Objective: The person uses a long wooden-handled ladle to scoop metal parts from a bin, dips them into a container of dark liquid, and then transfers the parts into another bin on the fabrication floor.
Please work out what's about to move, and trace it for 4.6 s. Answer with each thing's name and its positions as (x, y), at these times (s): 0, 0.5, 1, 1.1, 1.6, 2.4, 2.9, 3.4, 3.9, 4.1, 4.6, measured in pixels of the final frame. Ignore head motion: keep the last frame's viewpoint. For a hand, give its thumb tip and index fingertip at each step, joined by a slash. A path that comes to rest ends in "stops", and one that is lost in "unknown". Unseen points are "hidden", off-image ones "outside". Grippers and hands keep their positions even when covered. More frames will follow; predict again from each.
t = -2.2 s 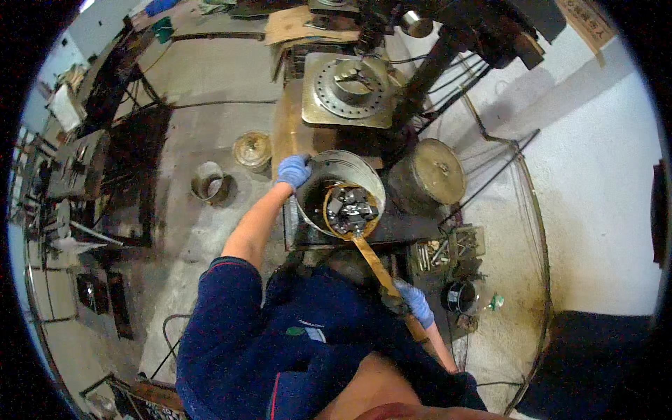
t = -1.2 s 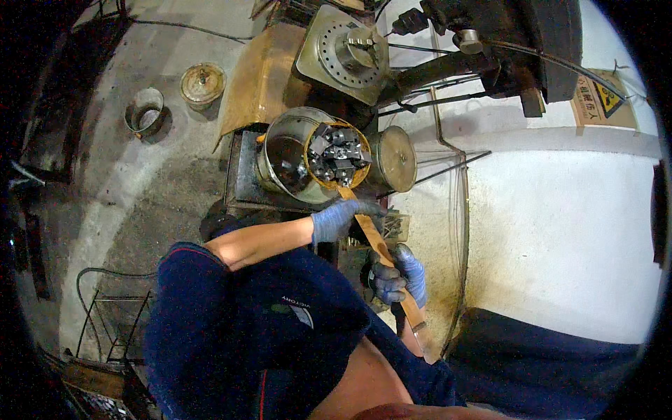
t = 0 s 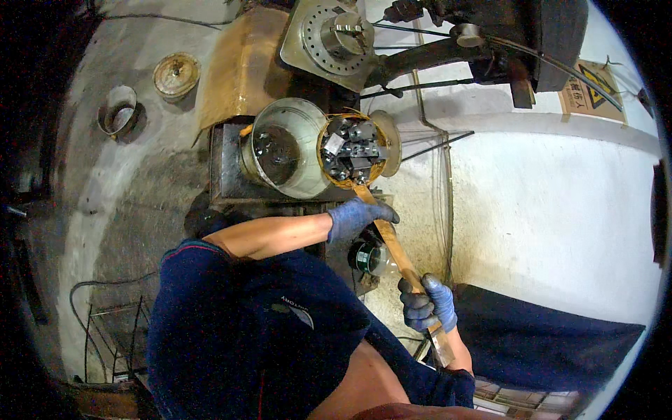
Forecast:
wicker ladle with long wooden handle: (374, 208) (368, 204) (363, 191) (359, 189) (355, 197) (357, 209) (369, 231) (397, 276) (125, 372) (71, 362) hidden
batch of shiny metal parts: (351, 149) (344, 142) (340, 127) (336, 125) (329, 133) (329, 151) (344, 182) (368, 239) hidden hidden hidden
left hand: (391, 215)/(395, 217) (385, 211)/(389, 212) (383, 201)/(387, 203) (380, 201)/(383, 204) (375, 202)/(377, 205) (378, 209)/(383, 211) (387, 227)/(389, 229) (411, 250)/(412, 244) (136, 347)/(141, 327) (69, 328)/(70, 317) unknown
right hand: (430, 276)/(413, 288) (424, 271)/(405, 283) (422, 264)/(400, 277) (421, 262)/(397, 275) (416, 263)/(394, 276) (421, 266)/(400, 278) (427, 279)/(408, 292) (457, 339)/(432, 351) outside unknown

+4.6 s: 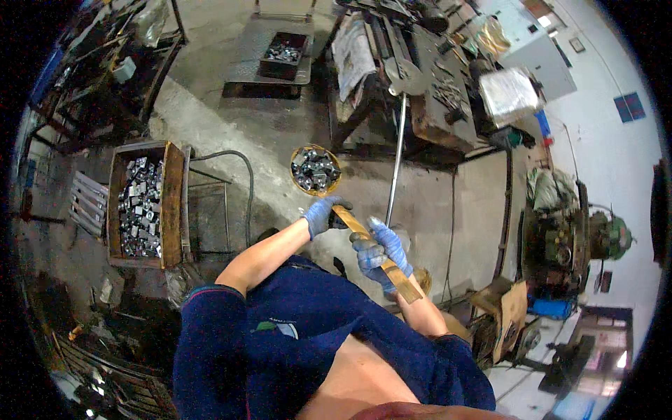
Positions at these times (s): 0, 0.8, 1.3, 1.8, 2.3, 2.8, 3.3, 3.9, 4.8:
wicker ladle with long wooden handle: (339, 209) (294, 40) (301, 31) (299, 32) (290, 20) (218, 31) (154, 92) (166, 151) (72, 245)
batch of shiny metal parts: (315, 169) (280, 33) (292, 32) hidden hidden hidden hidden hidden hidden
left hand: (343, 198)/(352, 206) (208, 111)/(213, 112) (227, 97)/(228, 101) (229, 77)/(229, 81) (224, 78)/(223, 82) (191, 90)/(189, 90) (183, 256)/(181, 256) (250, 295)/(247, 298) (302, 413)/(298, 414)
right hand: (375, 219)/(360, 229) (308, 31)/(301, 36) (300, 39)/(305, 44) (297, 44)/(302, 48) (292, 25)/(291, 29) (230, 38)/(236, 43) (167, 104)/(178, 103) (187, 149)/(189, 147) (103, 268)/(112, 265)

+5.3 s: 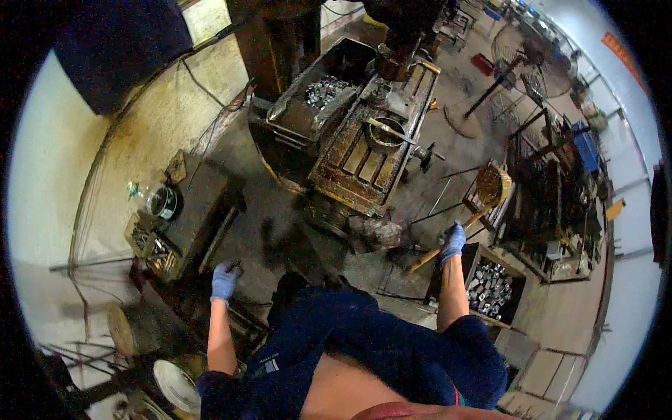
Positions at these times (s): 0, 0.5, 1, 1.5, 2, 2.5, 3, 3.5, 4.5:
wicker ladle with long wooden handle: (475, 216) (433, 200) (368, 186) (350, 157) (354, 146) (357, 146) (359, 150) (356, 151) (351, 145)
left hand: (238, 266)/(233, 260) (275, 98)/(279, 92) (311, 78)/(322, 75) (317, 102)/(320, 106) (323, 98)/(327, 103) (322, 104)/(325, 108) (324, 102)/(328, 105) (326, 99)/(330, 102) (338, 87)/(346, 84)
right hand: (460, 221)/(456, 232) (430, 222)/(414, 220) (373, 215)/(353, 214) (338, 175)/(326, 174) (337, 156)/(324, 157) (338, 153)/(324, 153) (340, 152)/(327, 153) (339, 151)/(324, 152) (340, 157)/(328, 153)

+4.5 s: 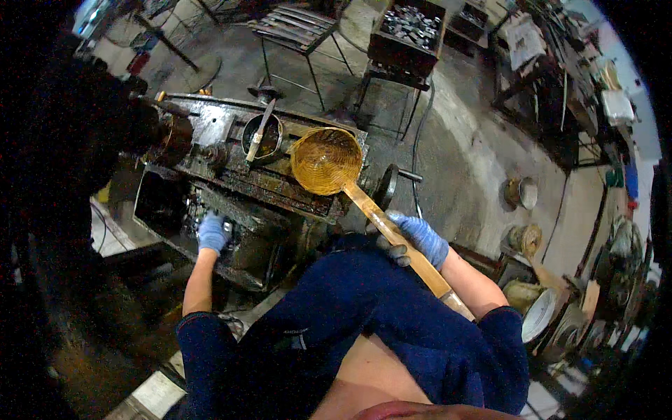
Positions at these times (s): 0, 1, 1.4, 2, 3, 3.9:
wicker ladle with long wooden handle: (361, 201) (361, 222) (359, 209) (361, 196) stops
small handful of metal blocks: (224, 225) (318, 186) (319, 171) (327, 157) (329, 157) (326, 153)
right hand: (388, 213)/(377, 229) (400, 224)/(379, 249) (394, 217)/(375, 241) (393, 211)/(374, 234) (394, 212)/(376, 237) (392, 207)/(376, 232)

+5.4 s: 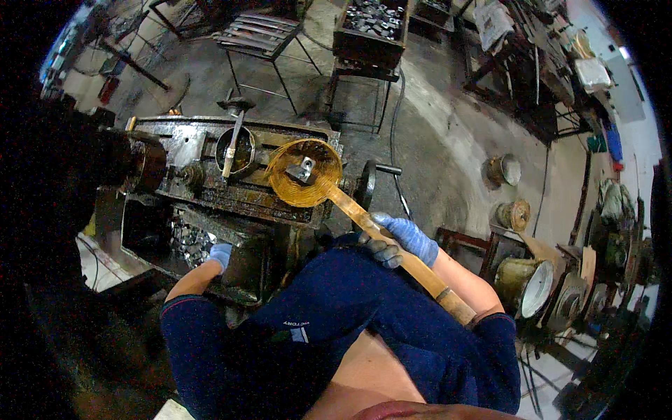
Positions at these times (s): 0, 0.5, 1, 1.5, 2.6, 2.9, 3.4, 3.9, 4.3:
wicker ladle with long wooden handle: (345, 204) (344, 210) (341, 237) (337, 232) (328, 221) (330, 226) (340, 238) (333, 233) (328, 226)
small handful of metal blocks: (300, 169) (299, 182) (296, 193) (292, 203) (283, 192) (283, 200) hidden hidden hidden
small handful of metal blocks: hidden (188, 261) (310, 191) (304, 197) (298, 183) (297, 190) hidden hidden hidden
small handful of metal blocks: hidden hidden hidden hidden (223, 257) (201, 267) (299, 208) hidden hidden
right hand: (374, 213)/(367, 240) (379, 213)/(370, 241) (377, 233)/(360, 262) (376, 232)/(360, 255) (360, 230)/(352, 252) (361, 234)/(356, 253) (377, 241)/(373, 263) (370, 236)/(362, 259) (366, 232)/(356, 254)

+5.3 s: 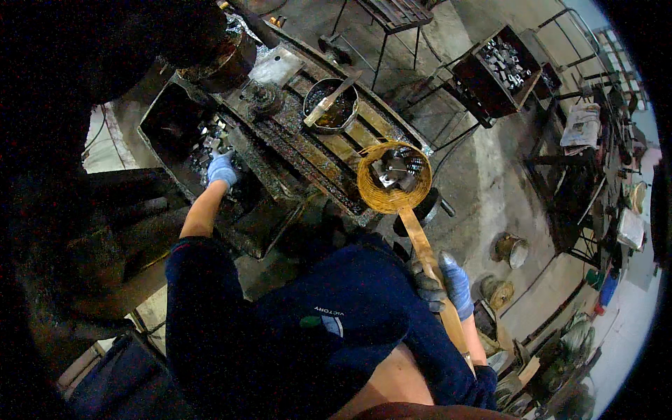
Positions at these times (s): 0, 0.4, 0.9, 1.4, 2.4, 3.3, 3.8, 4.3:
wicker ladle with long wooden handle: (412, 225) (413, 226) (422, 238) (414, 251) (404, 234) stops
small handful of metal blocks: hidden (215, 161) (238, 174) (392, 204) hidden hidden hidden hidden
left hand: (233, 171)/(234, 150) (232, 169)/(228, 159) (257, 179)/(246, 161) (381, 208)/(383, 179) (246, 160)/(235, 153) (254, 159)/(244, 152) (256, 162)/(250, 158) (245, 154)/(247, 152)
right hand: (445, 253)/(417, 268) (444, 252)/(422, 269) (449, 256)/(425, 275) (446, 264)/(419, 282) (441, 255)/(413, 273) (442, 248)/(416, 266) (438, 248)/(414, 267) (433, 248)/(409, 262)

